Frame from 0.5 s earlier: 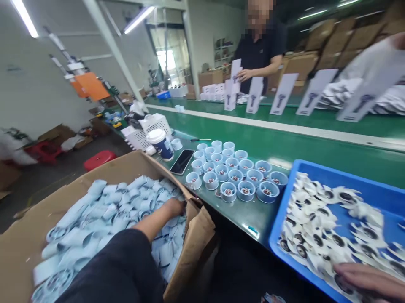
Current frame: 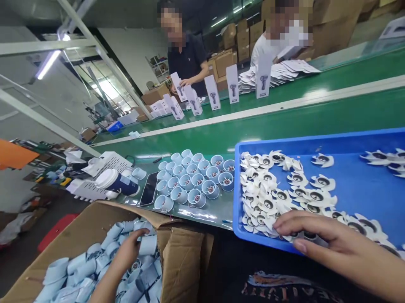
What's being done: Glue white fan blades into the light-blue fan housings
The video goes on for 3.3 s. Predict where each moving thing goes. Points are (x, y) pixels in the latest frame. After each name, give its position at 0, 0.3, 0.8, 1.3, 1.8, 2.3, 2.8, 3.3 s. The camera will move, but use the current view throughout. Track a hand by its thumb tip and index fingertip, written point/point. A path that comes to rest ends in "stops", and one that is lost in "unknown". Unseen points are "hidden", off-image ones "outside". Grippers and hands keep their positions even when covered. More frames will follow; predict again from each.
light-blue fan housing: (147, 245) (110, 234) (215, 229) (220, 207) (223, 218) (221, 215) stops
light-blue fan housing: hidden (92, 208) hidden hidden hidden (201, 212) (204, 208) (203, 207)
light-blue fan housing: hidden (118, 209) (150, 205) (180, 202) (206, 199) (205, 195) (210, 192) (210, 192)
left hand: (137, 242)/(145, 234) (96, 227)/(110, 222) (205, 213)/(217, 213) (209, 197)/(215, 195) (214, 213)/(217, 194) (195, 217)/(207, 200) (200, 210)/(209, 204) (197, 196)/(200, 196)
right hand: (289, 242)/(276, 237) (295, 251)/(278, 244) (304, 258)/(285, 251) (309, 268)/(289, 259) (312, 273)/(294, 264) (313, 273)/(294, 263) (315, 273)/(298, 266) (311, 272)/(295, 264)

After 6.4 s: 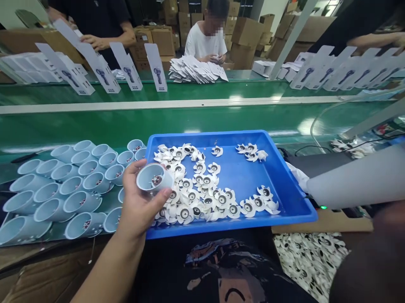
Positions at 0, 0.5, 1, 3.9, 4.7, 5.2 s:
light-blue fan housing: (154, 181) (167, 186) (183, 198) (204, 126) stops
white fan blade: hidden (204, 176) (199, 188) hidden hidden hidden
light-blue fan housing: hidden hidden hidden (218, 191) (257, 219) (177, 179)
white glue dispenser bottle: hidden (338, 134) hidden (398, 161) outside (389, 157)
left hand: (171, 186)/(146, 163) (172, 194)/(162, 167) (190, 206)/(180, 177) (232, 213)/(220, 159) (276, 249)/(261, 189) (187, 188)/(175, 163)

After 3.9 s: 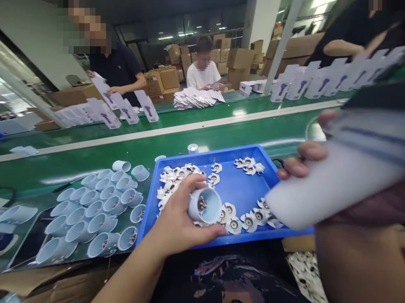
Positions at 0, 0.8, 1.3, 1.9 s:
light-blue fan housing: (205, 206) (241, 231) (176, 198) (180, 206)
white glue dispenser bottle: (332, 173) (344, 173) (337, 168) (337, 168)
left hand: (219, 226)/(205, 179) (259, 259)/(244, 203) (184, 206)/(175, 183) (182, 216)/(179, 190)

